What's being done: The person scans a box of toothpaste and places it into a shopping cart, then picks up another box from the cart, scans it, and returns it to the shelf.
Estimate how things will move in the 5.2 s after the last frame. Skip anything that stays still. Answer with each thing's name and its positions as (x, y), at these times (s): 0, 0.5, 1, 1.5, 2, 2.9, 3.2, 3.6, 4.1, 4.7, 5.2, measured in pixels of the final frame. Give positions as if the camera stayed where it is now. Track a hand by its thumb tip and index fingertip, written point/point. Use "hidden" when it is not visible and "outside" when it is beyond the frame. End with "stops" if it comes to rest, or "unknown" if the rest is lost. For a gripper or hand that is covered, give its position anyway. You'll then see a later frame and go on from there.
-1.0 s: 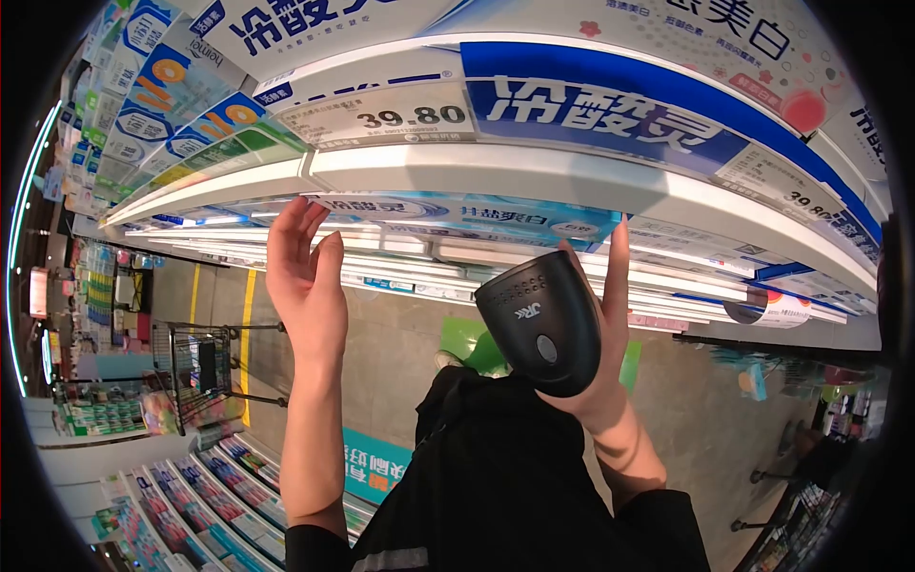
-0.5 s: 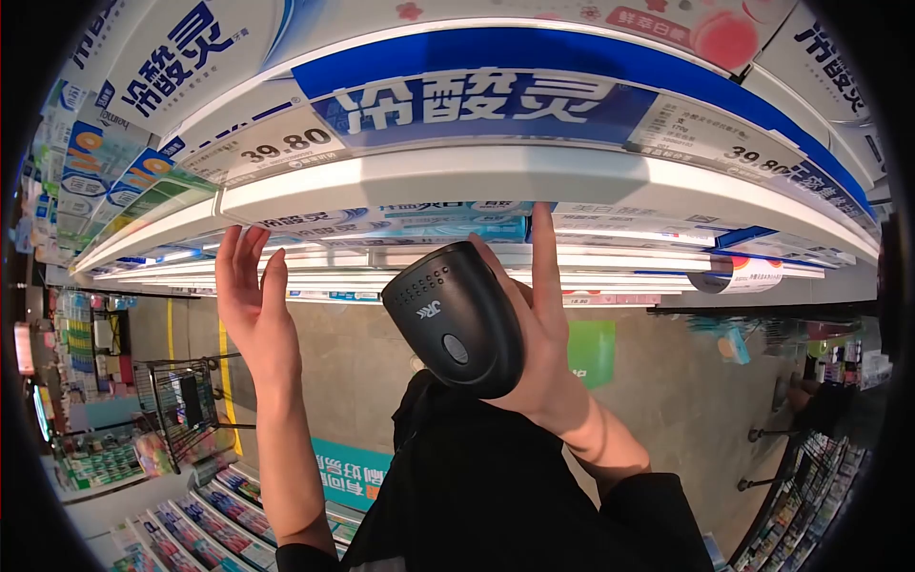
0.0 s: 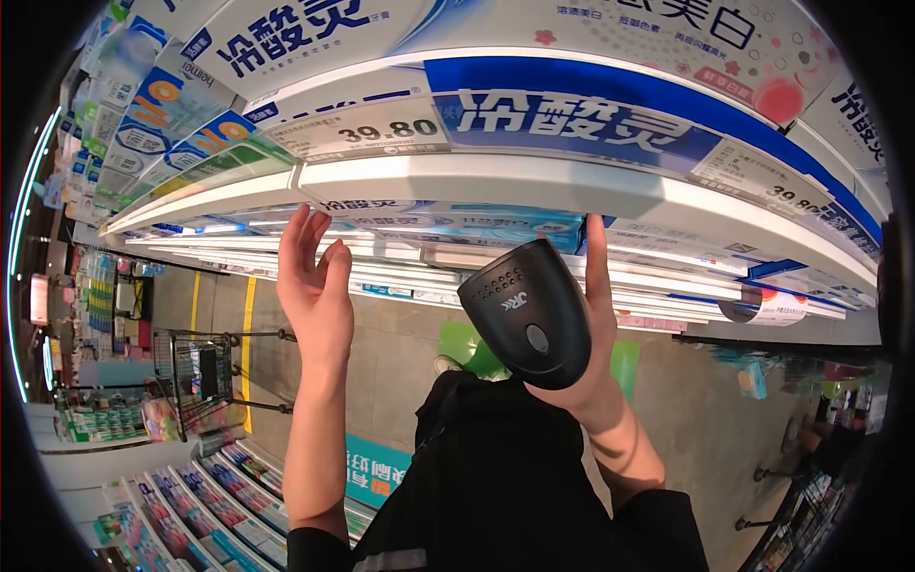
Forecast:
black handheld barcode scanner: (526, 313) (530, 316) (529, 335) (554, 368) (457, 397) (336, 407) (288, 401) (252, 416) (213, 414) (169, 392) (172, 397)
left hand: (343, 247)/(310, 206) (347, 244)/(314, 205) (351, 248)/(314, 206) (349, 341)/(338, 325) (394, 489)/(396, 485) (336, 520)/(341, 516) (318, 519)/(323, 517) (300, 514)/(305, 513) (267, 525)/(271, 526) (208, 485)/(212, 486) (156, 387)/(155, 383)
right hand: (509, 319)/(516, 265) (518, 324)/(530, 270) (509, 333)/(532, 260) (543, 388)/(542, 361) (470, 409)/(475, 403) (345, 419)/(351, 415) (295, 410)/(298, 402) (257, 422)/(259, 419) (220, 426)/(220, 425) (171, 400)/(174, 397) (174, 404)/(176, 401)

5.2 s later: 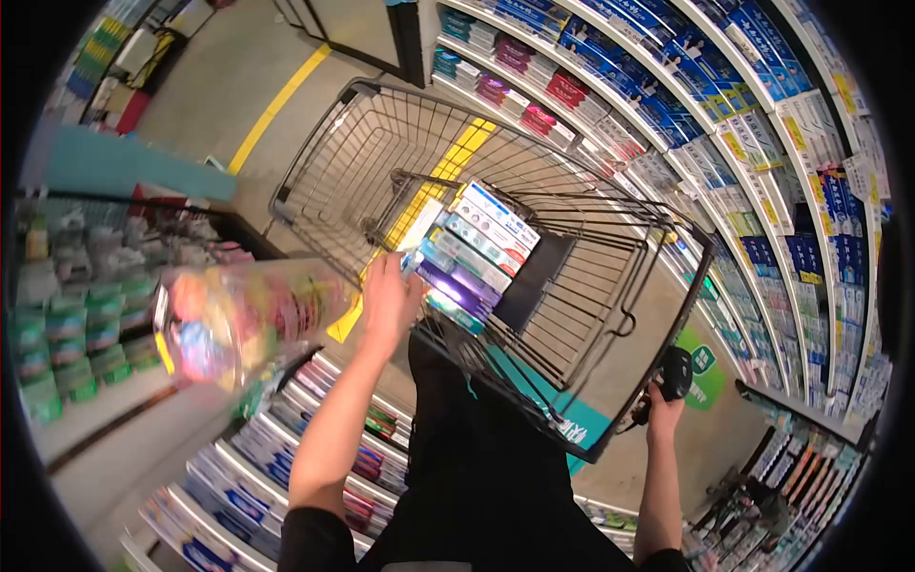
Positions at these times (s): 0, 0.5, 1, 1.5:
black handheld barcode scanner: (673, 373) (656, 369) (654, 367) (665, 379)
white toothpaste box with blue print: (417, 233) (420, 227) (417, 222) (420, 210)
left hand: (411, 278)/(399, 260) (420, 235)/(410, 217) (423, 234)/(408, 215) (419, 219)/(423, 204)
right hand: (650, 385)/(657, 378) (635, 377)/(642, 371) (634, 376)/(641, 368) (649, 393)/(653, 385)

